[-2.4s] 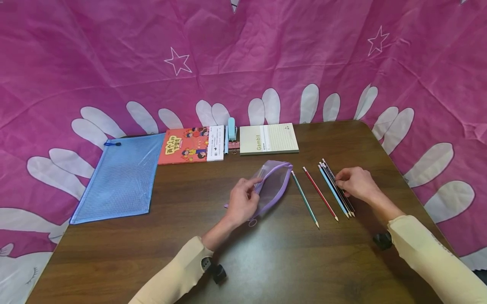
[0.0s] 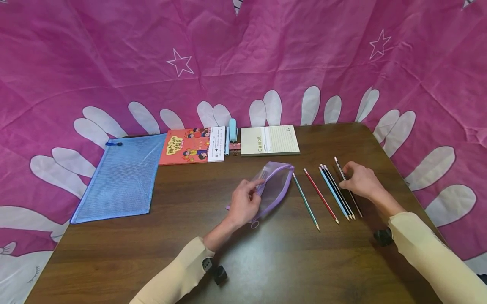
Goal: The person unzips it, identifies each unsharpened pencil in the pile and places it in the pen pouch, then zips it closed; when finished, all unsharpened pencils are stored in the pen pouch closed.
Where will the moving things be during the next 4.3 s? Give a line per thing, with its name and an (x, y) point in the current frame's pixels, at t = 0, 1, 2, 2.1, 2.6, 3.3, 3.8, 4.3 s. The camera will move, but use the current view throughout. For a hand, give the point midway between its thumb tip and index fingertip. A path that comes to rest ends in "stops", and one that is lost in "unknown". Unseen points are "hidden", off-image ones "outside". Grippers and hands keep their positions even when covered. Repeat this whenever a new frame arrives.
black and white striped unsharpened pencil: (348, 187) (316, 175) (282, 184) (280, 185) (276, 187) (270, 186) (261, 192) (260, 192)
left hand: (258, 189) (259, 188) (260, 187) (261, 187) (260, 187) (256, 186) (249, 180) (250, 184)
right hand: (340, 178) (318, 169) (283, 183) (281, 184) (275, 188) (285, 186) (302, 176) (292, 182)

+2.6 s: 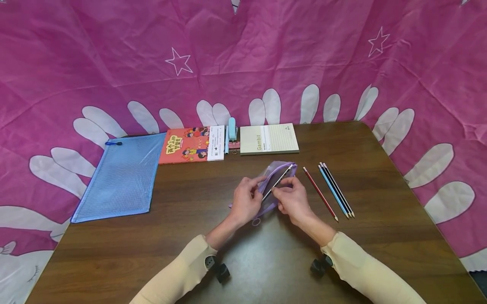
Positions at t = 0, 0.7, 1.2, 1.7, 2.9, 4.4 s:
purple mesh pen pouch: (272, 187) (270, 187) (265, 188) (266, 191) (260, 187) (269, 183)
black and white striped unsharpened pencil: (275, 185) (269, 185) (261, 190) (259, 190) hidden hidden
left hand: (260, 186) (256, 185) (249, 179) (250, 183) (230, 204) (230, 201)
right hand: (274, 187) (284, 185) (302, 174) (291, 180) (291, 175) (223, 199)

